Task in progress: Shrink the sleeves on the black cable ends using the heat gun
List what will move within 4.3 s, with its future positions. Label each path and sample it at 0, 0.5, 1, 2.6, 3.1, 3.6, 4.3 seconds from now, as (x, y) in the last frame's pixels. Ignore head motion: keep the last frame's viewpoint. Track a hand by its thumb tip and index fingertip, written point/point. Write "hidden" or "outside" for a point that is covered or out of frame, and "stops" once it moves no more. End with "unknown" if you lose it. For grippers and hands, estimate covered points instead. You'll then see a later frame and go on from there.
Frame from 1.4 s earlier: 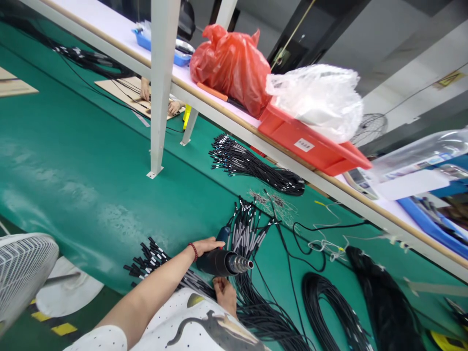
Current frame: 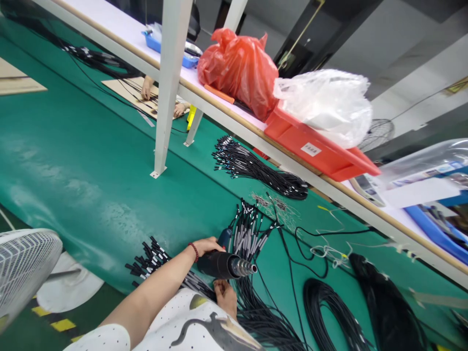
left hand: (227, 250)/(223, 250) (215, 251)/(217, 250) (214, 250)/(218, 249) (214, 251)/(218, 247) (212, 241)/(217, 244) (213, 248)/(218, 246) (210, 244)/(211, 244)

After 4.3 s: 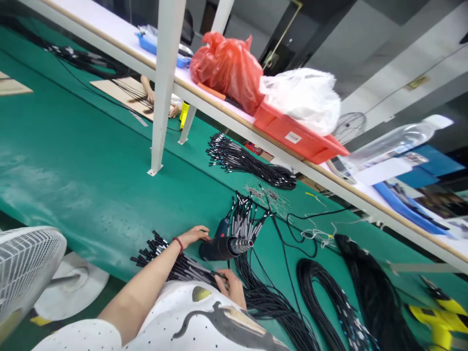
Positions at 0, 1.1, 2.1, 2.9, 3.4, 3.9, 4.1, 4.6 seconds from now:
black cable with white sleeve: hidden (242, 324) (274, 265) (259, 246) stops
left hand: (210, 233)/(211, 233) (240, 315)/(231, 319) (268, 254)/(249, 265) (253, 241)/(242, 246) (253, 237)/(239, 250) (254, 239)/(240, 248) (254, 239)/(241, 249) (250, 240)/(243, 243)
right hand: (217, 274)/(215, 275) outside/(242, 330) (282, 266)/(288, 277) (266, 250)/(269, 258) (274, 253)/(266, 257) (268, 251)/(262, 252) stops

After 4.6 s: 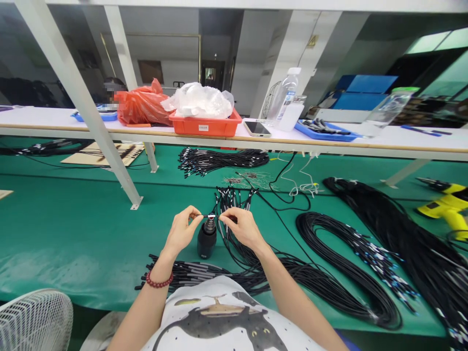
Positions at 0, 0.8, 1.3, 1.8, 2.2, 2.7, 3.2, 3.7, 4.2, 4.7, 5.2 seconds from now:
black cable with white sleeve: (211, 216) (212, 216) (211, 216) (212, 216) (212, 218) (211, 222) (212, 238) (214, 242) (215, 235) (217, 230) (213, 220)
left hand: (202, 214)/(201, 219) (204, 214)/(201, 221) (202, 213)/(200, 222) (202, 213)/(200, 221) (203, 213)/(201, 222) (201, 217)/(198, 228) (198, 226)/(194, 248) (202, 235)/(197, 253) (203, 230)/(202, 242) (206, 225)/(203, 239) (203, 215)/(199, 230)
right hand: (221, 216)/(219, 221) (222, 216)/(220, 218) (221, 215)/(220, 221) (223, 218)/(221, 222) (221, 217)/(220, 224) (220, 222)/(221, 229) (225, 238)/(222, 241) (226, 243)/(223, 247) (228, 233)/(228, 246) (228, 230)/(228, 238) (223, 220)/(224, 227)

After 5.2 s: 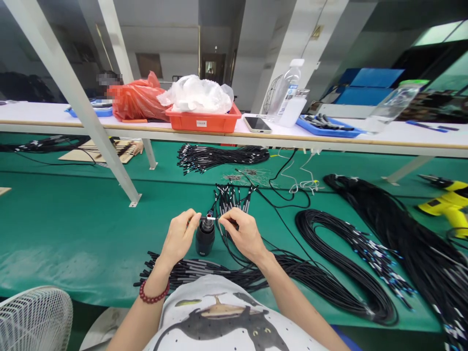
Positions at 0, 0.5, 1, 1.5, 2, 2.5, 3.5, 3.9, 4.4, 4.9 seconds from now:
black cable with white sleeve: (211, 218) (210, 217) (211, 237) (210, 250) (212, 249) (212, 251) (226, 234) (244, 234) hidden hidden
left hand: (200, 214)/(196, 229) (200, 210)/(194, 226) (197, 235)/(198, 246) (195, 243)/(192, 261) (197, 246)/(196, 261) (196, 245)/(197, 262) (175, 234)/(184, 253) (172, 250)/(180, 247) (177, 262)/(181, 261) (160, 256)/(160, 262)
right hand: (221, 218)/(222, 226) (220, 214)/(221, 226) (222, 235)/(222, 244) (221, 249)/(219, 255) (224, 248)/(221, 253) (224, 249)/(220, 256) (235, 237)/(228, 247) (242, 240)/(243, 240) (229, 266)/(228, 268) (232, 269)/(232, 270)

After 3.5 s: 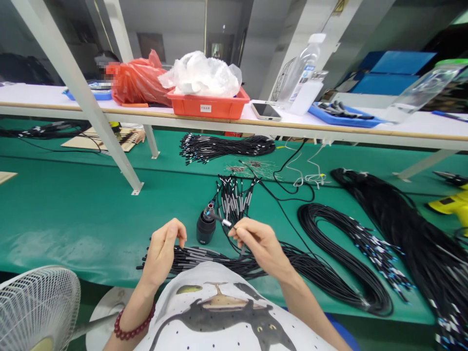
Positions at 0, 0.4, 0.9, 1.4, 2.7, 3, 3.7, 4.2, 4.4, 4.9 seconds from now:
black cable with white sleeve: (227, 223) (245, 224) hidden hidden hidden hidden hidden hidden hidden hidden
black cable with white and grey sleeves: hidden hidden hidden hidden (229, 265) (233, 265) (305, 242) (307, 249) (318, 257) (331, 273)
left hand: (176, 221)/(184, 240) (174, 238)/(181, 235) (178, 249)/(182, 248) (162, 243)/(162, 248) (204, 271)/(210, 271) (200, 274)/(201, 278) (183, 272)/(182, 281) (179, 273)/(181, 278) (179, 273)/(180, 278) (177, 270)/(179, 274)
right hand: (237, 226)/(230, 236) (244, 230)/(244, 230) (229, 254)/(228, 256) (232, 257)/(232, 258) (230, 236)/(234, 244) (251, 224)/(256, 233) (354, 201)/(362, 217) (375, 229)/(401, 244) (397, 251)/(429, 266) (418, 276)/(459, 295)

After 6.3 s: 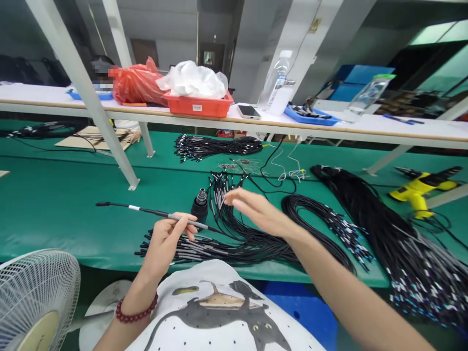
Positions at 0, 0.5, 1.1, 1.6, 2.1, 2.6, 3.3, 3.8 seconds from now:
black cable with white and grey sleeves: (190, 222) (182, 207) (187, 181) (186, 180) stops
left hand: (189, 214)/(196, 221) (174, 199)/(183, 204) (180, 170)/(181, 177) (180, 172)/(180, 178) (180, 175)/(177, 178) (177, 174)/(173, 180) (175, 175)/(172, 177) (167, 170)/(172, 180)
right hand: (234, 201)/(224, 201) (228, 216)/(232, 231) (226, 188)/(224, 198) (220, 185)/(221, 197) (218, 187)/(219, 195) (217, 187)/(217, 199) (214, 189)/(216, 195) (219, 191)/(220, 205)

